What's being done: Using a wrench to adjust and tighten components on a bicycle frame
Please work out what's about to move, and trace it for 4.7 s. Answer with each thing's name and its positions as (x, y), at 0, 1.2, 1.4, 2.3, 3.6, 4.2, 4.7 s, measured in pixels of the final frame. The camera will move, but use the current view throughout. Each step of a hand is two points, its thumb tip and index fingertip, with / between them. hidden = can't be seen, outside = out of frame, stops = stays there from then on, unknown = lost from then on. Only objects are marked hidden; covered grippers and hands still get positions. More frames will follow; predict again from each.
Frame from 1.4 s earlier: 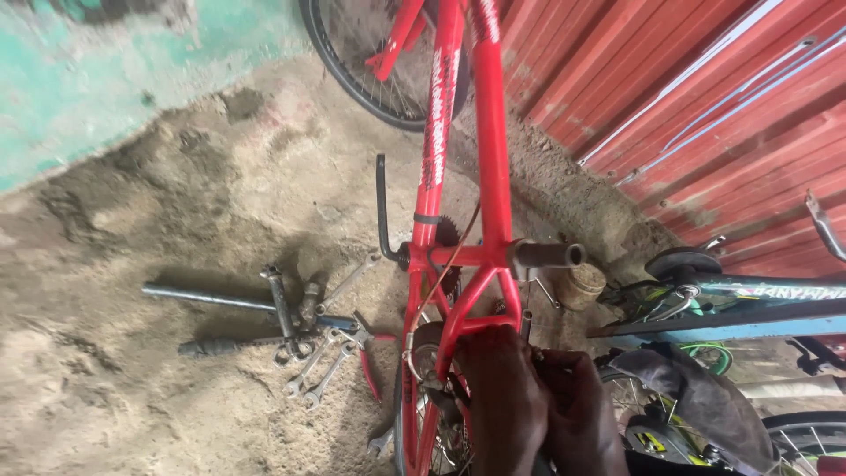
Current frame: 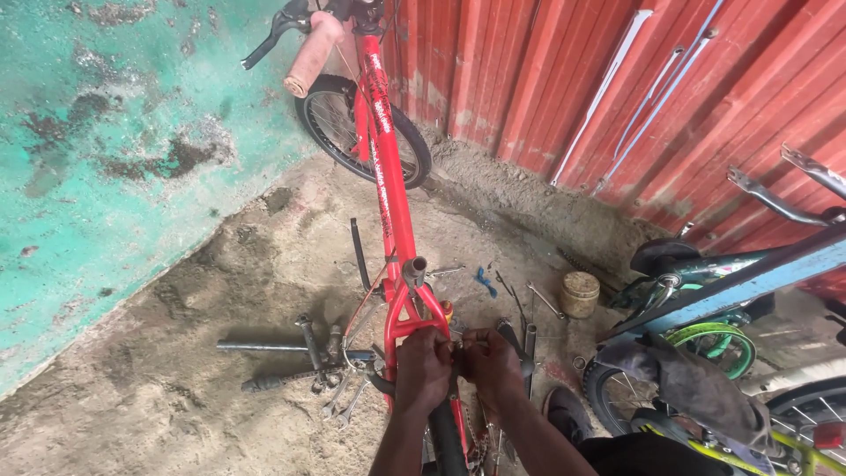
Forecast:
red bicycle: (404, 271) (403, 270) (405, 268) (390, 278) (409, 283) (395, 286) (393, 283)
brake cable with orange housing: (353, 321) (347, 320) (348, 324) (326, 328) (344, 339) (330, 346) (335, 346)
left hand: (442, 351)/(446, 350) (394, 349)/(372, 321) (371, 339)/(343, 365) (423, 359)/(376, 362) (432, 351)/(380, 379) (434, 354)/(358, 387) (458, 355)/(396, 362)
right hand: (466, 349)/(463, 339) (466, 345)/(464, 344) (466, 346)/(466, 342) (458, 344)/(452, 341) (465, 343)/(462, 344) (457, 346)/(454, 351) (462, 342)/(447, 349)

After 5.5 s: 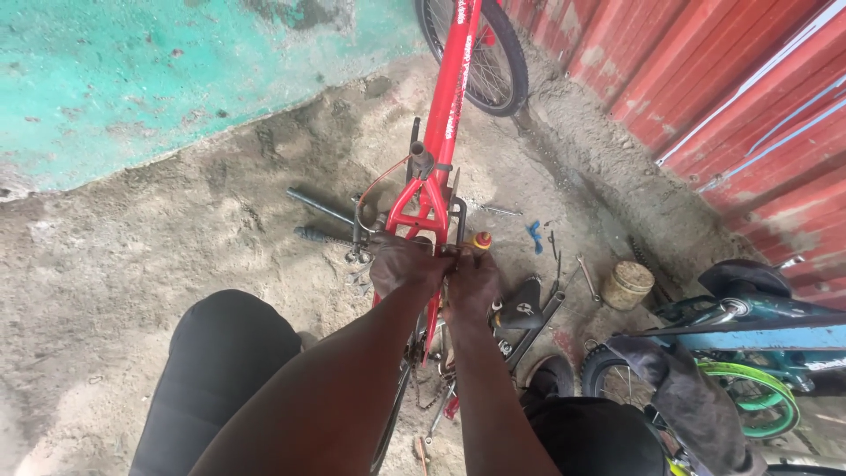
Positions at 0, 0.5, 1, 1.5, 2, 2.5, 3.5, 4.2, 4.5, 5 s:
left hand: (455, 252)/(388, 245) (447, 249)/(420, 255) (440, 250)/(381, 240) (444, 255)/(367, 246) (447, 252)/(373, 249) (444, 254)/(397, 251) (442, 253)/(373, 242) (435, 238)/(351, 224) (436, 243)/(380, 232) (442, 249)/(383, 234)
right hand: (468, 248)/(463, 248) (467, 235)/(459, 236) (475, 239)/(468, 241) (469, 223)/(465, 222) (466, 223)/(460, 222) (483, 232)/(476, 227) (461, 228)/(452, 226) (453, 222)/(444, 221) (456, 219)/(446, 218) (465, 224)/(459, 224)

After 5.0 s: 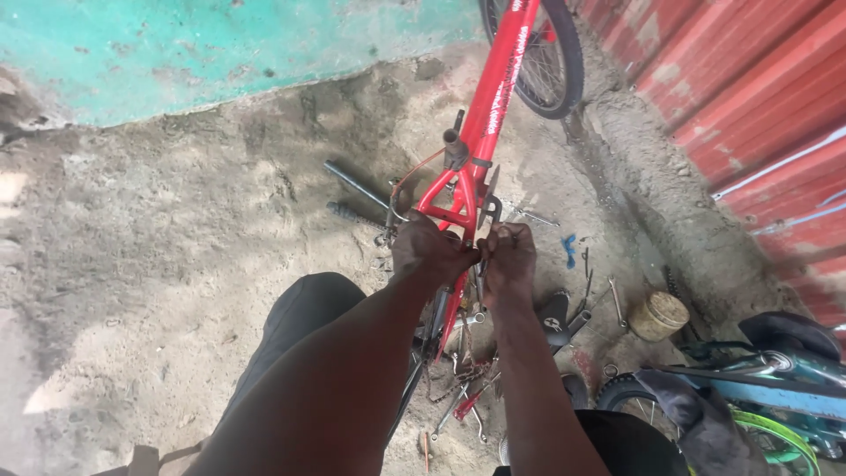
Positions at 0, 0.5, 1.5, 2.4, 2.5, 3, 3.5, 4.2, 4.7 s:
left hand: (478, 248)/(418, 223) (474, 248)/(425, 229) (484, 255)/(428, 231) (483, 257)/(425, 230) (483, 255)/(425, 232) (479, 255)/(424, 231) (451, 219)/(443, 234) (440, 226)/(444, 232) (444, 234)/(438, 241)
right hand: (507, 227)/(500, 226) (522, 238)/(513, 229) (508, 247)/(506, 241) (504, 251)/(499, 246) (505, 248)/(500, 246) (518, 233)/(521, 231) (380, 212)/(389, 201) (402, 197)/(400, 186) (393, 192)/(404, 185)

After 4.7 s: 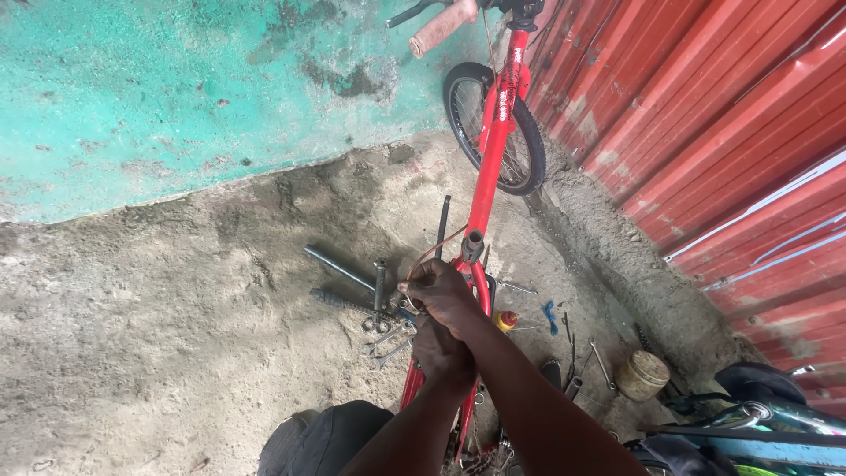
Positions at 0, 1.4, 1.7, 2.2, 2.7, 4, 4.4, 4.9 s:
brake cable with orange housing: (412, 268) (407, 281) (407, 281) (409, 280) (411, 277) (404, 280) (403, 282) (407, 276)
left hand: (458, 325)/(450, 332) (498, 338)/(448, 328) (497, 339)/(450, 334) (493, 338)/(447, 320) (494, 338)/(447, 319) (487, 335)/(431, 314) (490, 342)/(424, 313) (485, 336)/(430, 309)
right hand: (403, 286)/(412, 277) (532, 324)/(515, 306) (531, 326)/(520, 314) (507, 300)/(491, 299) (504, 298)/(487, 301) (498, 325)/(490, 323) stops

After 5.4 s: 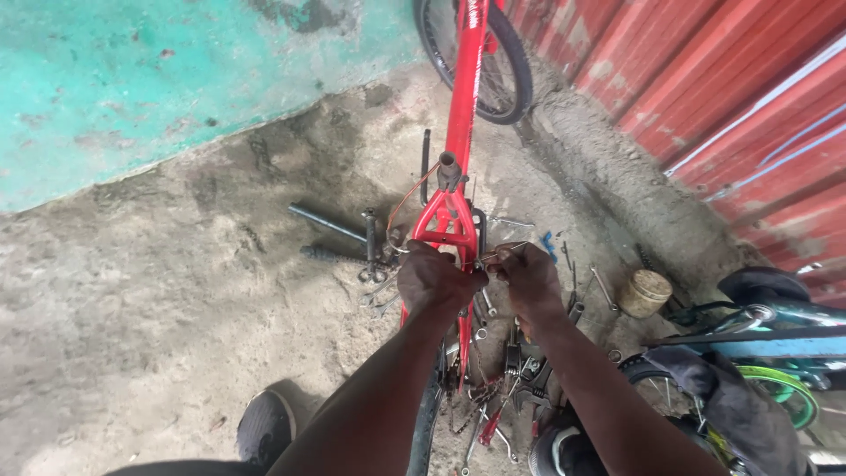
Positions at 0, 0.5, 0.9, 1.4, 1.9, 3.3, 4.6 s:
right hand: (504, 253)/(497, 254) (493, 262)/(488, 271) (494, 259)/(490, 270) (496, 262)/(496, 269) (500, 256)/(502, 267) (499, 263)/(496, 266) (546, 307)/(541, 304)

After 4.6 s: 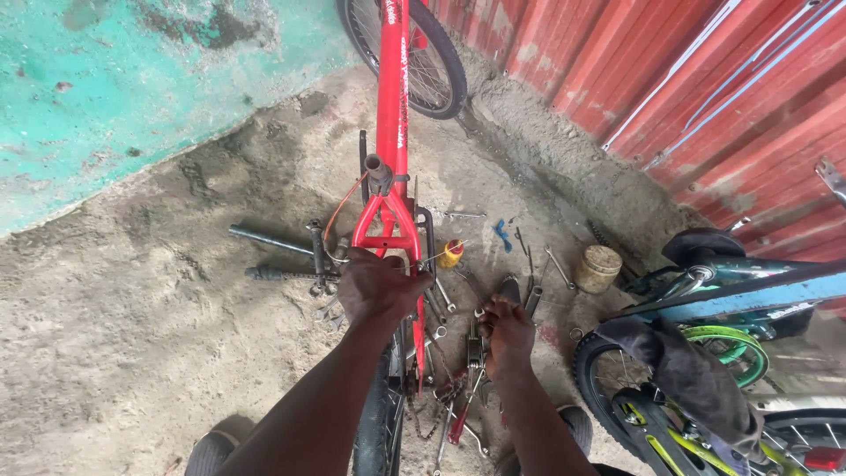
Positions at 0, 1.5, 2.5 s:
brake cable with orange housing: (328, 227) hidden (343, 218)
left hand: (430, 278)/(367, 263) (416, 266)/(392, 266) (433, 267)/(371, 258)
right hand: (499, 299)/(494, 296) (449, 274)/(451, 277) (466, 353)/(461, 349)

